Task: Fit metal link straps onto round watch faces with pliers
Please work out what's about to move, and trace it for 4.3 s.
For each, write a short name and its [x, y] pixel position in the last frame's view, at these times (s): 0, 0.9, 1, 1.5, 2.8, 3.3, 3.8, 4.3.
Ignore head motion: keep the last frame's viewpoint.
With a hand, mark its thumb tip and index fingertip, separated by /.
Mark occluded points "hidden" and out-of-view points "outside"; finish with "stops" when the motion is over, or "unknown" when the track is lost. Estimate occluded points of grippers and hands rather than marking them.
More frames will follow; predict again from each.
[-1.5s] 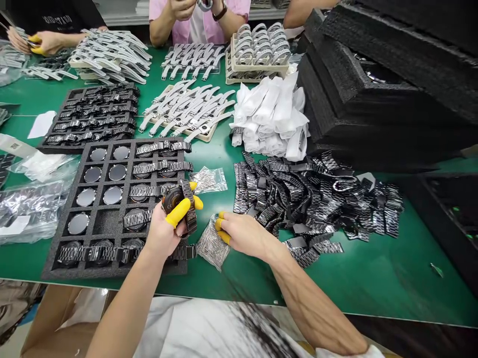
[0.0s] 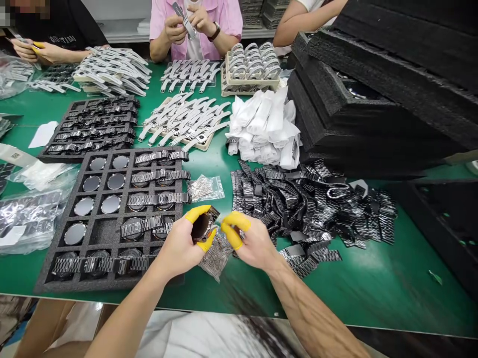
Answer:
round watch with black link strap: [202, 225] [204, 232] [204, 233] [203, 235] [209, 230] stops
left hand: [211, 232]/[212, 209] [218, 239]/[221, 222] [219, 241]/[222, 223] [223, 245]/[224, 228] [196, 232]/[223, 214] [215, 238]/[228, 221] [215, 241]/[228, 223] [216, 244]/[227, 223]
right hand: [225, 226]/[222, 231] [223, 224]/[217, 213] [223, 227]/[217, 214] [229, 229]/[217, 224] [218, 232]/[212, 242] [217, 229]/[212, 235] stops

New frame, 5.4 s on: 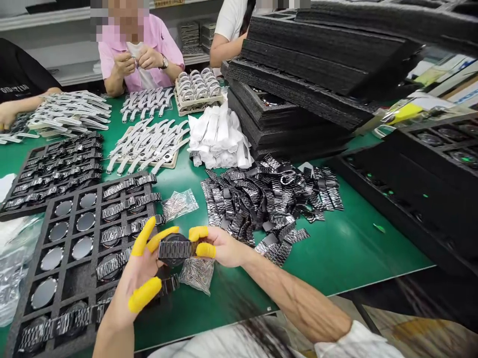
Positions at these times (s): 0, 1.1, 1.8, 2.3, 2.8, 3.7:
round watch with black link strap: [175, 249] [81, 283] stops
black metal link strap: hidden hidden [218, 200] [201, 249] outside [187, 303]
left hand: [164, 265]/[157, 221] [70, 277]/[54, 258] [65, 294]/[69, 280] [203, 310]/[192, 267] outside [186, 295]/[190, 283]
right hand: [196, 255]/[191, 249] [216, 207]/[217, 197] [217, 205]/[218, 193] [210, 247]/[203, 239] [207, 256]/[206, 259] [195, 255]/[190, 250]

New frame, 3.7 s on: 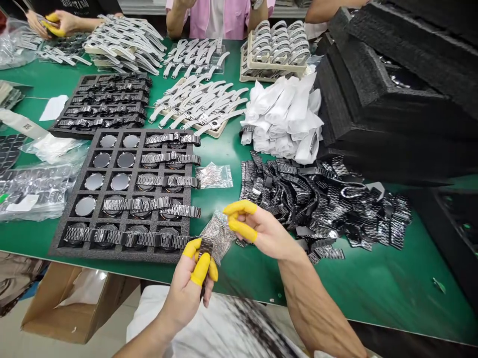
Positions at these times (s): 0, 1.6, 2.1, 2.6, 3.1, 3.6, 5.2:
round watch face: [85, 206] [85, 206] [85, 206] [84, 204] [206, 203] [216, 211] [216, 212]
black metal link strap: [205, 261] [202, 273] [271, 233] [260, 229] [227, 235] [226, 226] [224, 245]
left hand: [207, 254]/[209, 246] [210, 261]/[221, 250] [102, 220]/[103, 212] [89, 205]/[83, 204] [202, 211]/[217, 196] [202, 217]/[233, 199] [220, 228]/[239, 207]
right hand: [228, 224]/[221, 217] [216, 253]/[204, 251] [282, 232]/[270, 242] [263, 224]/[255, 236] [217, 224]/[212, 235] [216, 220]/[218, 234] [225, 215]/[218, 224]

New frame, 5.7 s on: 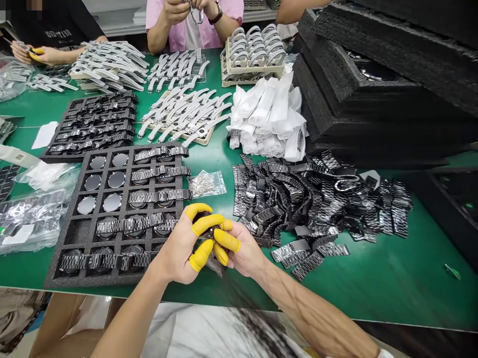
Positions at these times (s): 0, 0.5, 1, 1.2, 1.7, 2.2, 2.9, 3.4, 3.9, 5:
round watch face: [205, 229] [207, 231] [210, 234] [196, 225] [169, 216] [175, 218] [201, 225] [206, 228] [207, 238] [206, 231]
black metal link strap: [216, 261] [223, 254] [231, 235] [221, 222] [186, 223] [188, 231] [209, 217] [216, 218] [221, 229] [217, 233]
right hand: [216, 230]/[211, 239] [221, 246]/[206, 236] [221, 215]/[220, 213] [228, 211]/[222, 210] [223, 235]/[223, 240] [222, 234]/[223, 239] [224, 219]/[226, 225] [224, 214]/[231, 215] [227, 234]/[224, 209] [212, 237]/[213, 246]

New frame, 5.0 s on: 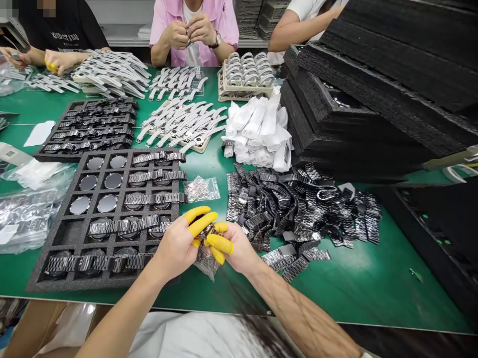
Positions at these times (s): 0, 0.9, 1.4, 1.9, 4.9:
round watch face: [202, 232] [202, 231] [200, 237] [194, 248] [67, 211]
black metal link strap: [211, 235] [212, 242] [217, 242] [228, 250] [71, 209]
left hand: [192, 234]/[216, 215] [207, 241]/[221, 221] [194, 231]/[210, 217] [193, 241]/[194, 228] [284, 321]/[271, 263]
right hand: [208, 237]/[207, 247] [210, 231]/[205, 238] [221, 229]/[212, 235] [218, 250]/[204, 246] [264, 276]/[276, 276]

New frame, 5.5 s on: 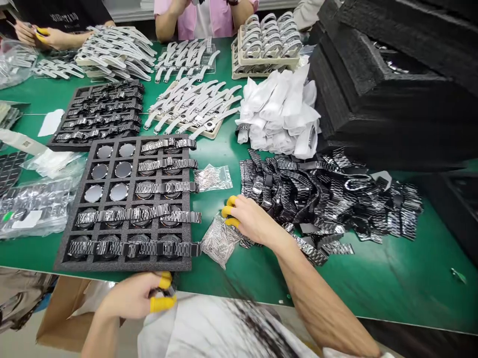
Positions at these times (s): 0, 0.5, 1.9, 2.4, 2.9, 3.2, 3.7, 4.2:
round watch face: [119, 192] [119, 192] [119, 192] [119, 192] [119, 192] [106, 182] [148, 172] [232, 194]
black metal link strap: [161, 291] [152, 282] [239, 218] [239, 232] [285, 217] [274, 220] [242, 230] [240, 215]
left hand: [172, 302]/[173, 303] [161, 298]/[161, 297] [235, 202]/[242, 214] [238, 206]/[275, 227] [113, 182]/[116, 181] [117, 184]/[117, 182] [172, 167]/[160, 160] [211, 199]/[238, 186]
right hand: [230, 217]/[224, 220] [233, 205]/[233, 211] [247, 203]/[245, 204] [251, 226]/[245, 220] [296, 207]/[283, 209] [282, 213]/[270, 216] [232, 209]/[231, 216] [232, 202]/[227, 211]

